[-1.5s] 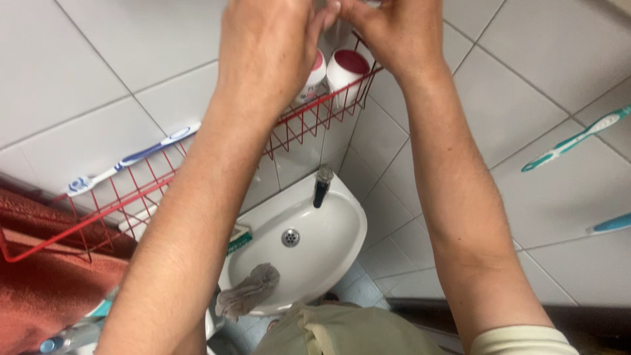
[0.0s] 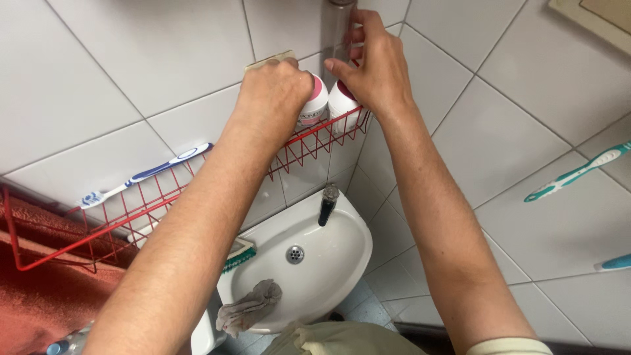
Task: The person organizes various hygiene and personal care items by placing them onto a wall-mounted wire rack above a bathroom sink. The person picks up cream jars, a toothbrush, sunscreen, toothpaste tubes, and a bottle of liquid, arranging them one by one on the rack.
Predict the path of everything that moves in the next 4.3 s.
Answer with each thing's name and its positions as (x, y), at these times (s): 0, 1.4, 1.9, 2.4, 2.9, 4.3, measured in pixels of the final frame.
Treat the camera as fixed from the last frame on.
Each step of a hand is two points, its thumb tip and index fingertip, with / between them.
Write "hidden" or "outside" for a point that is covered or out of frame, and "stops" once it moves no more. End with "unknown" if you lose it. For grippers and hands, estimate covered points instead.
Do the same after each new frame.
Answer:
teal Pond's face wash tube: hidden (132, 300) (132, 300) (132, 300) (132, 300) (155, 299)
tall translucent bottle: (337, 35) (264, 66) stops
left hand: (281, 96)/(292, 89) (309, 301)/(301, 279) (256, 323)/(243, 298) outside/(224, 353) (187, 354)/(177, 346) (169, 320)/(160, 305)
right hand: (328, 62)/(353, 15) (247, 328)/(239, 310) outside (234, 354)/(209, 353) (198, 326)/(185, 321) (151, 325)/(148, 318)

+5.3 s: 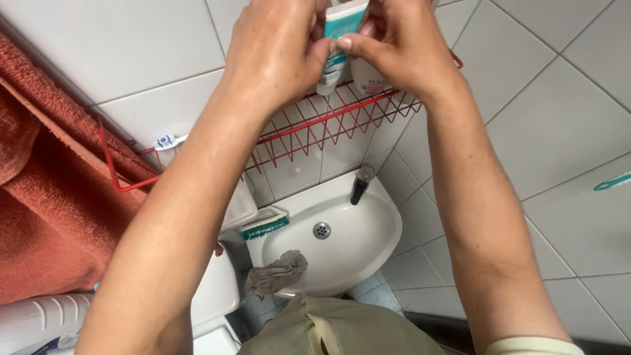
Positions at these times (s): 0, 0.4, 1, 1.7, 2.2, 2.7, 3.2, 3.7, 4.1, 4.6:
teal Pond's face wash tube: (338, 44) (341, 46) (331, 49) (324, 49) (324, 82) stops
white Delia sunscreen tube: (186, 260) (186, 260) (186, 260) (186, 260) (186, 260) (186, 260) (186, 260) (186, 260) (195, 250) (192, 248)
left hand: (330, 42)/(326, 20) (331, 40)/(323, 26) (318, 33)/(313, 15) (312, 35)/(303, 21) (303, 74)/(283, 52) (281, 250)/(264, 235) (269, 284)/(257, 273) (204, 285)/(196, 281) (187, 267)/(180, 257) (197, 278)/(193, 265)
right hand: (340, 44)/(344, 11) (346, 35)/(351, 11) (346, 25)/(352, 15) (340, 21)/(346, 16) (361, 76)/(369, 62) (320, 334)/(312, 318) (296, 283)/(286, 272) (244, 279)/(228, 282) (249, 285)/(239, 277) (253, 276)/(246, 267)

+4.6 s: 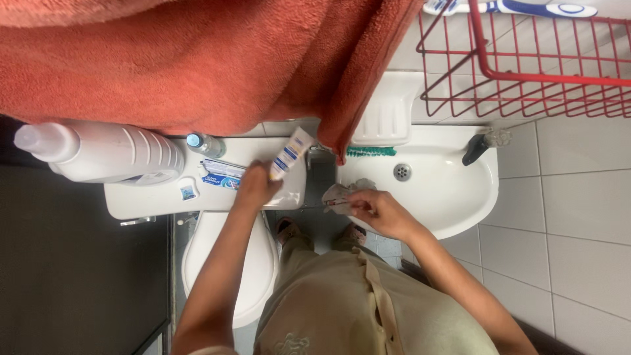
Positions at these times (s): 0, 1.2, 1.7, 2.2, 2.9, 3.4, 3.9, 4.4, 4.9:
white Delia sunscreen tube: (290, 154) (560, 246) hidden outside outside outside outside outside outside
left hand: (278, 185)/(276, 169) (490, 265)/(492, 227) outside outside outside outside outside outside outside
right hand: (354, 213)/(347, 200) (497, 239)/(527, 203) unknown

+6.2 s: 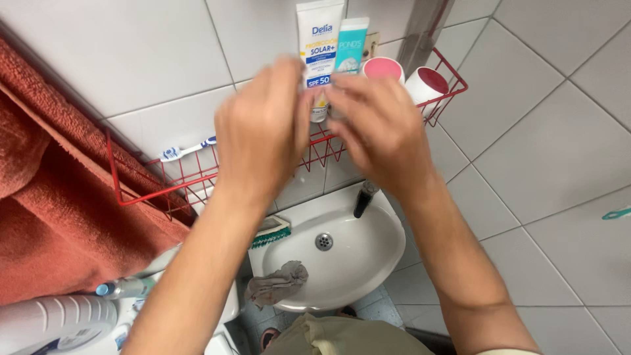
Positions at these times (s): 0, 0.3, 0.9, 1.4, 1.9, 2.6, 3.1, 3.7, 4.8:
blue Fluocardent toothpaste tube: hidden (158, 325) (158, 325) (158, 325) (158, 325) (157, 316) (163, 323) (204, 321) (221, 158)
left hand: (312, 99)/(292, 80) (304, 237)/(291, 206) (233, 286)/(231, 283) (213, 331)/(210, 333) outside/(234, 345) (175, 307)/(163, 322) (173, 326)/(170, 335) (227, 330)/(216, 320) (179, 204)/(157, 166)
right hand: (332, 127)/(332, 101) (296, 252)/(288, 234) (267, 299)/(258, 295) (225, 318)/(210, 308) (280, 305)/(269, 285) (316, 295)/(309, 271) (283, 305)/(274, 293) (215, 301)/(205, 288) (263, 151)/(262, 134)

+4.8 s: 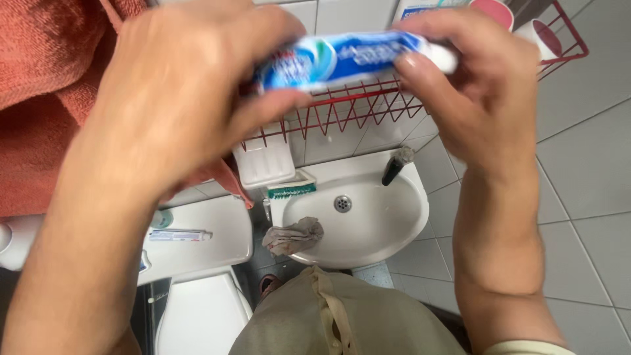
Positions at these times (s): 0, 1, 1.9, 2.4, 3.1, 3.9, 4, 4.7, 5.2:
blue Fluocardent toothpaste tube: (350, 59) (308, 70) (274, 76) stops
Colgate toothpaste tube: (178, 236) (178, 236) (178, 236) (178, 225) (219, 252) (318, 150) (323, 121) (300, 77) (292, 103)
small white dental floss case: (143, 261) (143, 261) (143, 261) (137, 252) (174, 260) (171, 148) (163, 138) (120, 77) (160, 165)
left hand: (292, 104)/(281, 50) (263, 66)/(265, 56) (189, 259)/(189, 256) (156, 259)/(140, 260) (182, 260)/(167, 249) (223, 165)/(222, 121) (220, 141)/(217, 90) (179, 85)/(150, 49) (190, 153)/(177, 134)
right hand: (402, 60)/(404, 39) (340, 70)/(358, 45) (222, 241)/(218, 234) (203, 236)/(200, 219) (244, 251)/(239, 251) (406, 142)/(377, 131) (418, 105)/(387, 101) (324, 83)/(335, 59) (340, 97)/(330, 85)

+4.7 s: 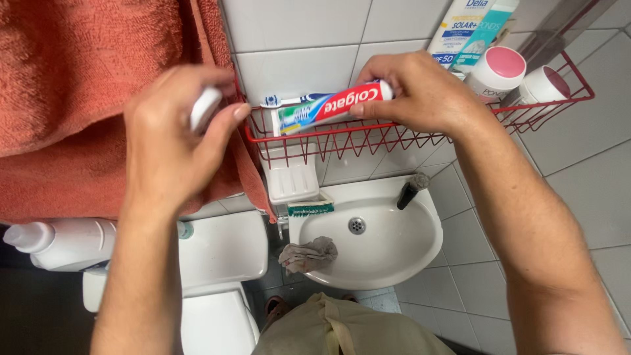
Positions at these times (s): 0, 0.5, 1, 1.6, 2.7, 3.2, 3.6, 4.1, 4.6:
Colgate toothpaste tube: (330, 106) (319, 127) (317, 125) (267, 123) stops
small white dental floss case: (205, 108) (211, 178) (211, 181) (472, 52) (512, 85) (485, 76) (464, 86) hidden hidden
left hand: (246, 114)/(229, 88) (238, 169)/(229, 152) (235, 175)/(229, 148) (519, 58)/(461, 16) (483, 84)/(481, 69) (449, 77)/(455, 70) (450, 82)/(445, 68) (428, 77)/(432, 69) (422, 68)/(427, 67)
right hand: (356, 114)/(365, 94) (367, 125)/(358, 114) (366, 118)/(361, 97) (427, 118)/(456, 26) (513, 80)/(503, 75) (476, 92)/(499, 67) (460, 104)/(449, 75) (457, 106)/(448, 94) (465, 112)/(469, 108)

